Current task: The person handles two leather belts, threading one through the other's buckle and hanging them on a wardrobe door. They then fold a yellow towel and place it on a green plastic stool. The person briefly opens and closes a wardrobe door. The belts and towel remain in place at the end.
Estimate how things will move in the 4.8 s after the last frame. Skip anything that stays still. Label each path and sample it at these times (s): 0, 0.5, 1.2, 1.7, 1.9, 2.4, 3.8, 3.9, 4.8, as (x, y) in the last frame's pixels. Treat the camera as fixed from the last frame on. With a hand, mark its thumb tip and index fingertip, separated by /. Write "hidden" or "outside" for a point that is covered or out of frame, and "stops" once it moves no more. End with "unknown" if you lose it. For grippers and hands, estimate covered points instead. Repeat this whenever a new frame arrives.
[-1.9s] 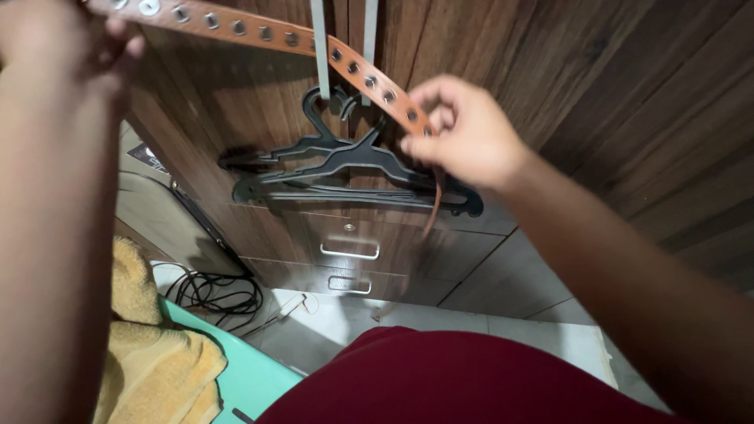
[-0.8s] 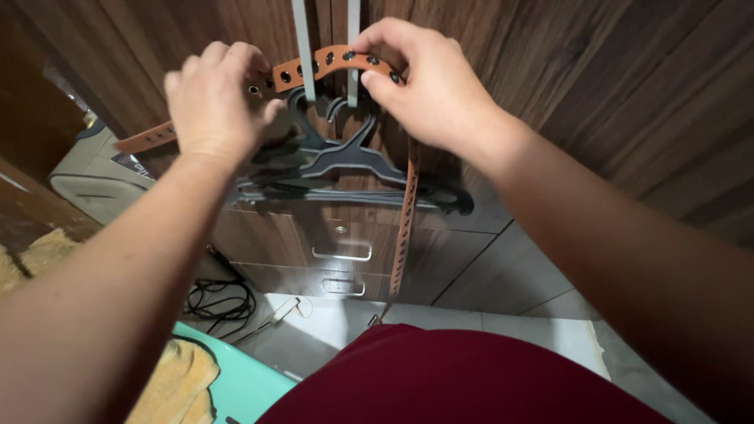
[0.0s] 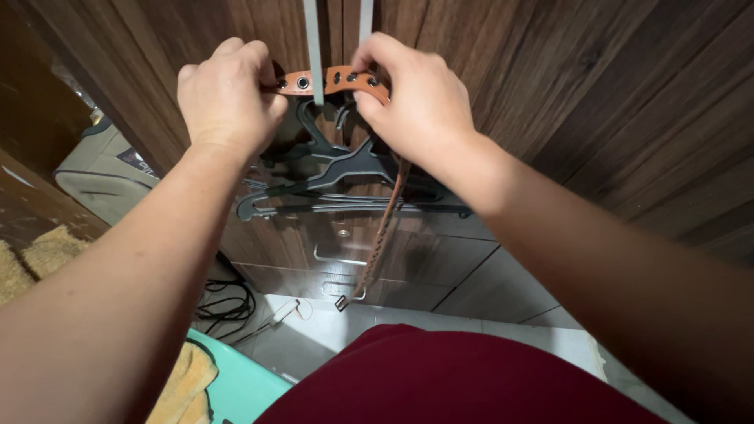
brown leather belt with eyelets: (348, 79) (359, 90) (349, 69) (331, 92) (323, 94) (299, 136) (429, 221) (446, 214) (486, 225)
left hand: (273, 95)/(264, 85) (238, 80)/(218, 61) (280, 201)/(278, 193) (289, 260)/(285, 276) (300, 315)/(300, 329) (311, 338)/(319, 368) (303, 360)/(350, 374) (327, 369)/(369, 384) (369, 349)/(415, 363)
right hand: (367, 97)/(365, 71) (372, 130)/(378, 105) (376, 171)/(374, 177) (349, 270)/(349, 269) (358, 358)/(354, 355) (375, 237)/(360, 240) outside (499, 405)/(485, 413) outside

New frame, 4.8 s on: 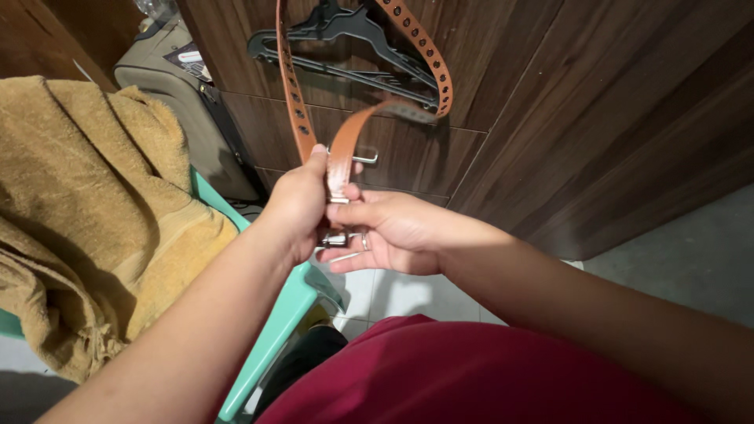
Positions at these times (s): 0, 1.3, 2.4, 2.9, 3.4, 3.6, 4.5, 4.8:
brown leather belt with eyelets: (410, 26) (396, 7) (399, 8) outside outside outside outside outside
left hand: (318, 146)/(357, 169) (354, 71)/(376, 80) (405, 66)/(398, 65) (350, 66)/(348, 68) (284, 59)/(287, 60) (264, 55)/(265, 62) (232, 22)/(220, 15) (233, 34)/(238, 32)
right hand: (335, 205)/(323, 211) (430, 70)/(410, 81) (434, 87)/(413, 84) (401, 122)/(418, 139) (308, 99)/(309, 48) (296, 99)/(291, 37) (285, 72)/(283, 52) (286, 56)/(284, 50)

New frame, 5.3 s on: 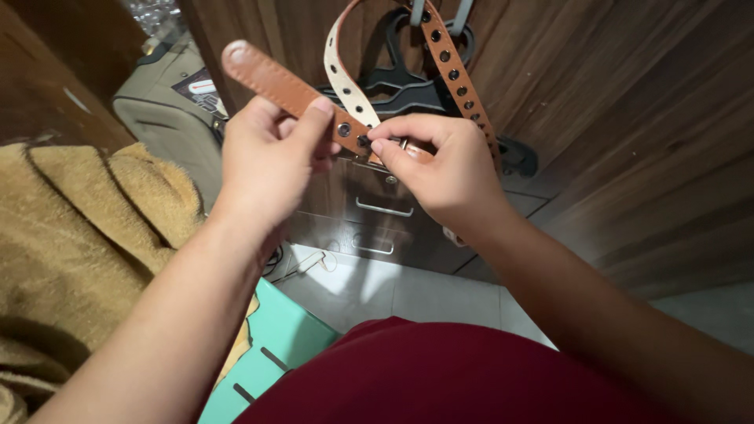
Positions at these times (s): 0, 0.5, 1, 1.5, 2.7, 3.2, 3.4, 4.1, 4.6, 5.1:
brown leather belt with eyelets: (436, 35) (426, 30) (434, 30) (438, 34) (431, 31) (425, 31) (423, 36) (429, 38) (431, 28) (458, 35)
left hand: (324, 109)/(326, 114) (378, 137)/(369, 129) (380, 152)/(367, 140) (380, 136)/(372, 131) (303, 75)/(305, 78) (309, 74)/(304, 67) (337, 93)/(325, 85) (345, 115)/(339, 111) (398, 111)/(396, 113) (458, 130)/(460, 98)
right hand: (376, 147)/(371, 138) (390, 142)/(395, 141) (393, 151)/(388, 144) (405, 143)/(396, 129) (374, 124)/(377, 128) (360, 129)/(370, 134) (364, 127)/(373, 130) (363, 139)/(356, 133) (429, 132)/(411, 136) (459, 158)/(475, 110)

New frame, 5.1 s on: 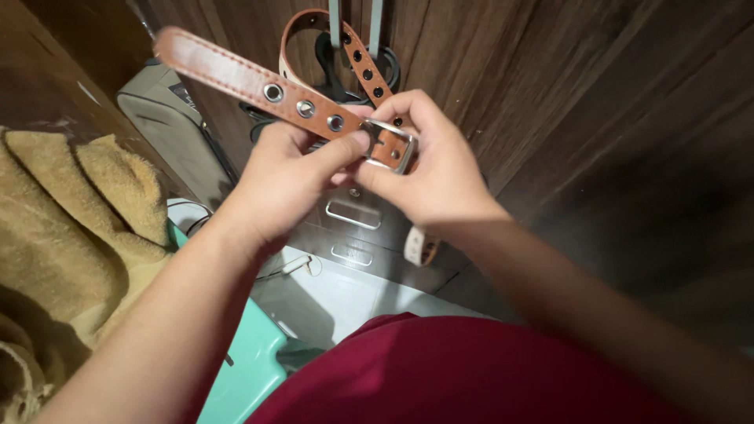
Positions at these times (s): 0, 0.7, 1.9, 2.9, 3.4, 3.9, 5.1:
brown leather belt with eyelets: (357, 57) (357, 61) (355, 67) (341, 60) (345, 64) (348, 66) (367, 71)
left hand: (359, 143)/(372, 114) (361, 151)/(343, 128) (362, 157)/(373, 160) (365, 150)/(374, 166) (346, 139)/(360, 147) (263, 140)/(278, 140) (262, 241)/(267, 233)
right hand: (361, 168)/(377, 126) (390, 204)/(372, 156) (414, 153)/(418, 137) (410, 176)/(418, 154) (411, 173)/(419, 159) (464, 139)/(467, 128) (290, 225)/(286, 216)

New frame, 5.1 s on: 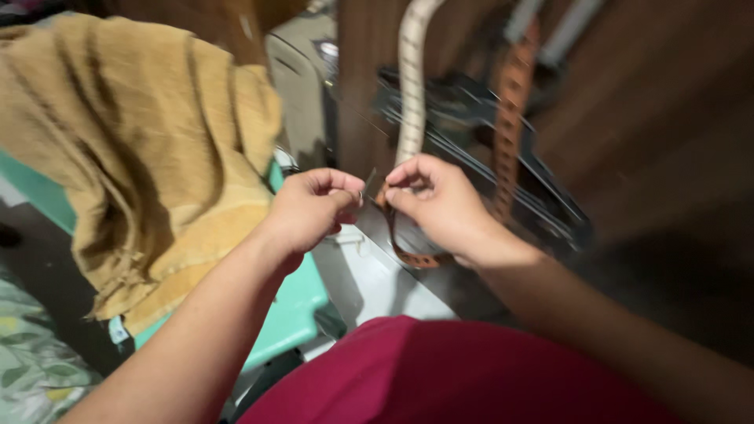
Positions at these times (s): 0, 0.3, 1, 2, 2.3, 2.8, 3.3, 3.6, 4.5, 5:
brown leather belt with eyelets: (516, 77) (515, 155) stops
yellow towel: (159, 159) (159, 159) (159, 159) (169, 148) (179, 139) (231, 190) (343, 251) (464, 375) outside outside
green plastic chair: (277, 312) (277, 312) (277, 312) (257, 304) (245, 312) (228, 352) (273, 393) outside outside outside
left hand: (351, 197)/(357, 192) (232, 137)/(232, 149) (109, 137)/(78, 132) (95, 134)/(53, 119) (103, 123)/(54, 107) (157, 137)/(102, 104) (264, 133)/(212, 92) (356, 173)/(331, 122) outside/(658, 399) outside
right hand: (384, 193)/(383, 184) (279, 155)/(272, 138) (204, 105)/(200, 74) (252, 92)/(249, 62) (267, 98)/(271, 66) (334, 173)/(338, 146) (460, 260)/(477, 244) (598, 412)/(607, 392) outside outside

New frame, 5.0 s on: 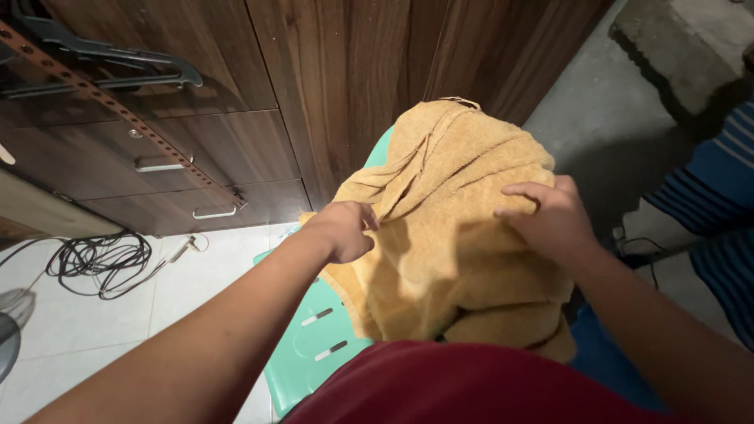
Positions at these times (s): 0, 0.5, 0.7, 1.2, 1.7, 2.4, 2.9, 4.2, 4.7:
yellow towel: (454, 230) (452, 198) (455, 190) (455, 209) (452, 180) (420, 190) (438, 204) (460, 216) (430, 188)
green plastic chair: (312, 336) (327, 320) (337, 310) (389, 337) (381, 290) stops
left hand: (367, 243)/(373, 228) (370, 228)/(372, 214) (378, 232)/(380, 218) (433, 211)/(430, 203) (449, 202)/(447, 198) (518, 217)/(484, 214) (545, 249)/(518, 248) (458, 160)/(447, 157) (536, 214)/(478, 202)
right hand: (500, 217)/(510, 184) (512, 193)/(530, 147) (526, 175)/(536, 137) (509, 135)/(506, 102) (484, 58)/(482, 50) (503, 220)/(496, 217) (516, 203)/(510, 214) (591, 202)/(584, 206) (473, 130)/(472, 109)

